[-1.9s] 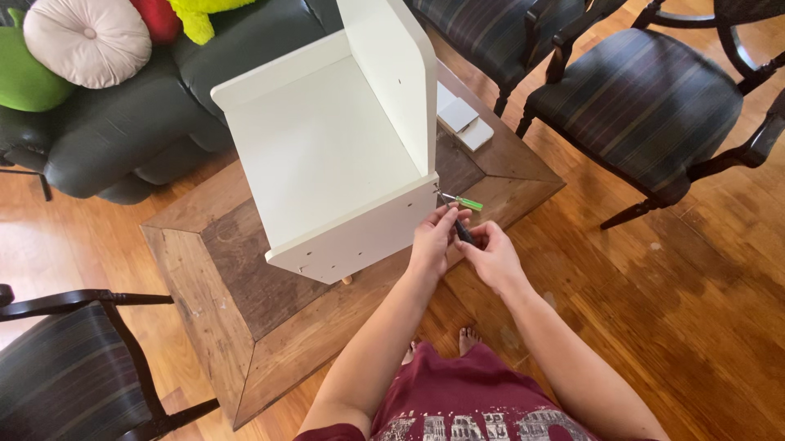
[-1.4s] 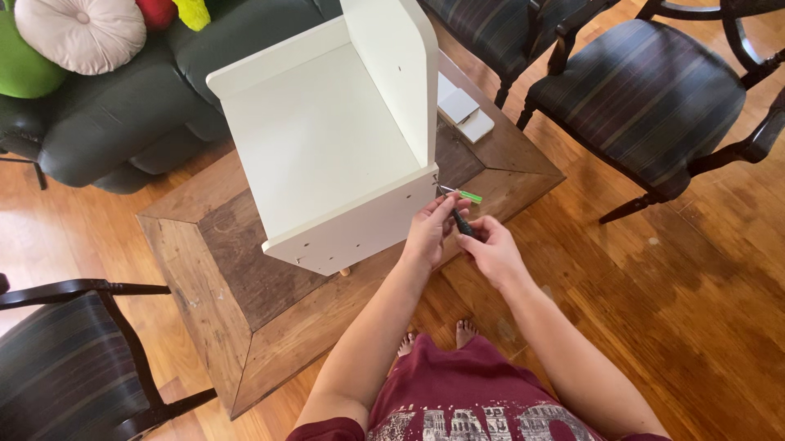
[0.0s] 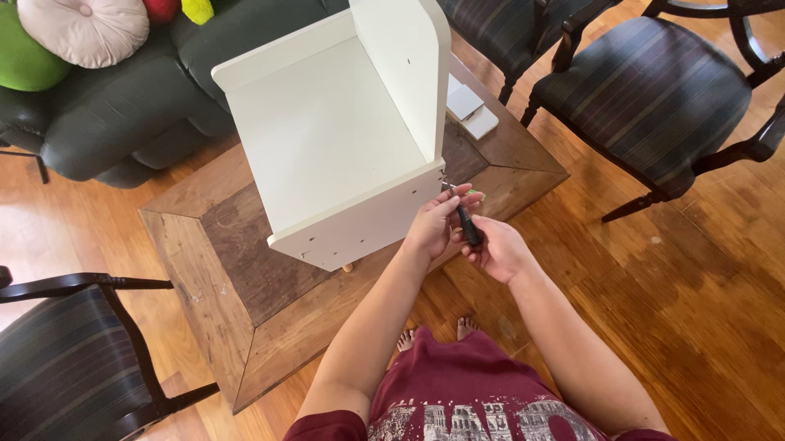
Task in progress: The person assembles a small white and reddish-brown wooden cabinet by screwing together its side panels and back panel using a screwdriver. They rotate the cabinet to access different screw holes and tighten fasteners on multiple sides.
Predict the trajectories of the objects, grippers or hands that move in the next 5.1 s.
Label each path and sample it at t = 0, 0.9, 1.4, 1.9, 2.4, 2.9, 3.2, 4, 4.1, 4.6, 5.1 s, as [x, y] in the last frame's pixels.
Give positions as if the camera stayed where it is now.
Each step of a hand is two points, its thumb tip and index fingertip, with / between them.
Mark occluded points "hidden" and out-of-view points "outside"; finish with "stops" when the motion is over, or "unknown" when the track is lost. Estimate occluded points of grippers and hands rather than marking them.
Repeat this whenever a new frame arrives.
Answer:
black-handled screwdriver: [464, 218] [463, 221] [460, 204] [470, 210] [475, 217] [489, 253] [519, 257] [520, 209] [521, 212] [515, 220] [467, 244]
small metal screw: [444, 183] [445, 183] [442, 182] [445, 181] [450, 186] [464, 206] [469, 192] [476, 172] [477, 173] hidden hidden
left hand: [455, 198]/[468, 188] [440, 178]/[450, 178] [453, 184]/[461, 184] [451, 185]/[459, 182] [448, 179]/[453, 178] [469, 215]/[478, 214] [481, 225]/[477, 222] [480, 178]/[480, 180] [480, 180]/[480, 181] [492, 214]/[498, 215] [453, 222]/[457, 218]
right hand: [475, 218]/[461, 224] [467, 223]/[460, 224] [467, 207]/[469, 202] [465, 220]/[481, 205] [471, 230]/[482, 218] [493, 264]/[487, 260] [520, 252]/[514, 250] [522, 212]/[518, 213] [522, 214]/[519, 215] [521, 222]/[511, 221] [475, 245]/[463, 247]

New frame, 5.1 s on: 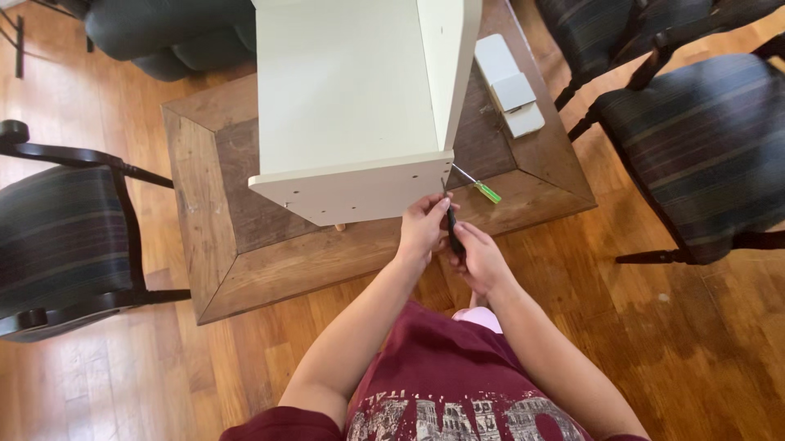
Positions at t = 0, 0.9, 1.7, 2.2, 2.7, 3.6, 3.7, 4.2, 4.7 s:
black-handled screwdriver: [453, 225] [447, 211] [442, 211] [447, 212] stops
left hand: [445, 200]/[450, 197] [444, 183]/[447, 191] [442, 188]/[453, 185] [449, 188]/[456, 188] [457, 191]/[457, 194] [450, 186]/[459, 189] [446, 187]/[458, 188] [450, 192]/[461, 192] [452, 191]/[457, 192]
right hand: [459, 228]/[446, 227] [457, 214]/[443, 215] [447, 225]/[440, 224] [459, 216]/[443, 219] [447, 225]/[464, 218] [465, 219]/[448, 222] [461, 220]/[450, 220] [463, 216]/[447, 224] [449, 227]/[461, 214]

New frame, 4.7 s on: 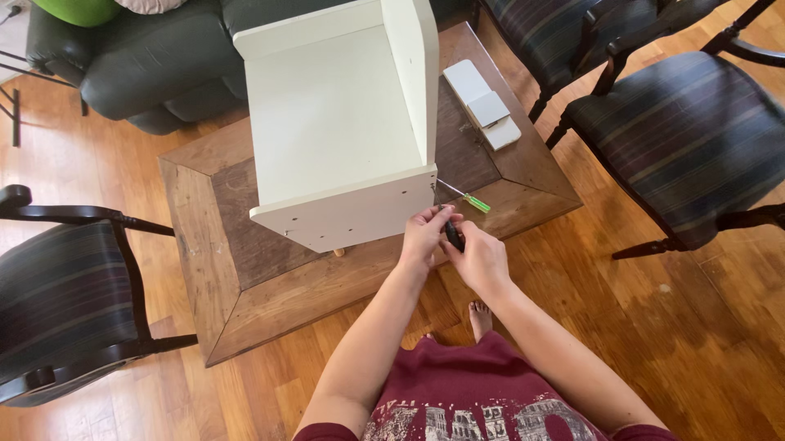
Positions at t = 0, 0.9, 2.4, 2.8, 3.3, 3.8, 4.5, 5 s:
right hand: [447, 243]/[458, 229] [444, 235]/[438, 244] [440, 242]/[446, 239] [453, 238]/[449, 240] [457, 236]/[442, 242] [448, 238]/[448, 241] [456, 239]/[444, 243] [451, 235]/[441, 236]

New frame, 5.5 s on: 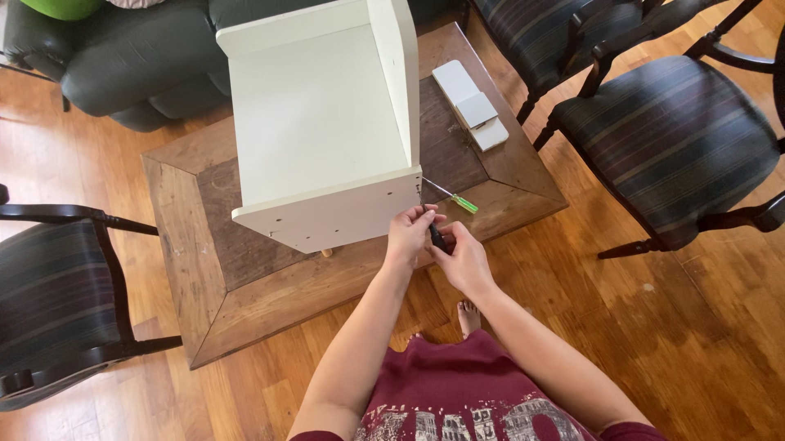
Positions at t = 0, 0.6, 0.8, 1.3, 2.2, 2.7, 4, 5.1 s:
left hand: [430, 210]/[435, 208] [435, 214]/[441, 209] [429, 211]/[439, 206] [433, 211]/[438, 207] [426, 209]/[438, 203] [426, 210]/[435, 204] [418, 189]/[431, 192] [431, 192]/[442, 191]
right hand: [432, 246]/[442, 237] [433, 244]/[440, 242] [443, 238]/[427, 245] [435, 233]/[434, 232] [441, 240]/[432, 241] [445, 237]/[428, 241] [450, 234]/[436, 236] [454, 239]/[432, 241]

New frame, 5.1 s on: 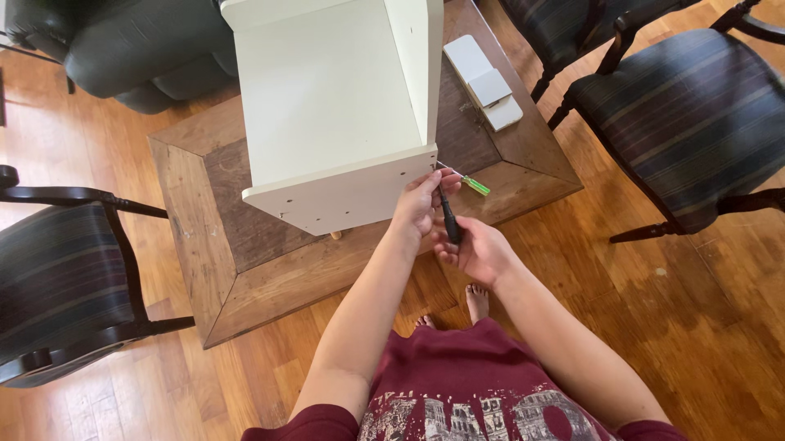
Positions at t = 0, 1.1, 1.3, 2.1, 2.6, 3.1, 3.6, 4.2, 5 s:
white and reddish-brown wooden cabinet: [343, 107] [343, 107] [343, 107] [343, 107] [343, 107] [343, 107] [343, 107] [298, 80] [294, 91]
black-handled screwdriver: [448, 214] [455, 207] [453, 219] [514, 249] [534, 202] [530, 200] [514, 206] [432, 90] [348, 5]
small metal screw: [434, 170] [435, 171] [434, 171] [484, 187] [486, 174] [482, 170] hidden hidden hidden
left hand: [436, 172]/[447, 171] [434, 172]/[447, 174] [433, 172]/[441, 175] [479, 190]/[486, 192] [489, 179]/[491, 185] [486, 175]/[484, 177] [472, 191]/[476, 189] [408, 162]/[341, 170] [377, 153]/[325, 180]
right hand: [459, 220]/[437, 222] [448, 213]/[456, 212] [460, 213]/[440, 219] [512, 239]/[506, 242] [531, 196]/[526, 199] [527, 196]/[523, 202] [505, 193]/[504, 198] [412, 89]/[406, 92] [338, 20]/[340, 20]

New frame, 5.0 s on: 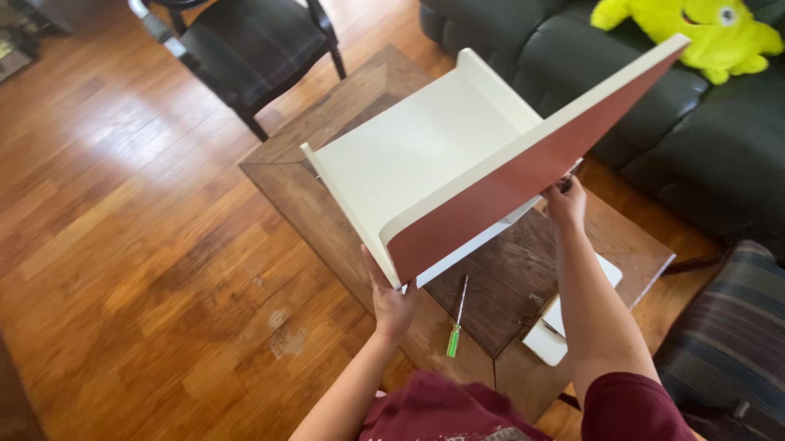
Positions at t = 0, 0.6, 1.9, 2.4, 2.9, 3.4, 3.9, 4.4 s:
white and reddish-brown wooden cabinet: [448, 178] [459, 185] [381, 169] [380, 172] [355, 145] [391, 158] stops
black-handled screwdriver: [567, 181] [568, 215] [437, 279] [417, 290] [421, 287] [433, 270] [437, 271] [428, 262]
left hand: [415, 276]/[359, 249] [371, 276]/[330, 237] [290, 165]/[284, 132] [300, 155]/[299, 145] [369, 275]/[380, 269] [424, 259]/[436, 254] [416, 249]/[426, 246] [427, 249]/[435, 248]
right hand: [547, 178]/[549, 180] [551, 205]/[552, 209] [424, 272]/[431, 279] [407, 277]/[416, 281] [415, 295]/[427, 274] [442, 277]/[432, 272] [445, 261]/[431, 270] [442, 271]/[442, 276]

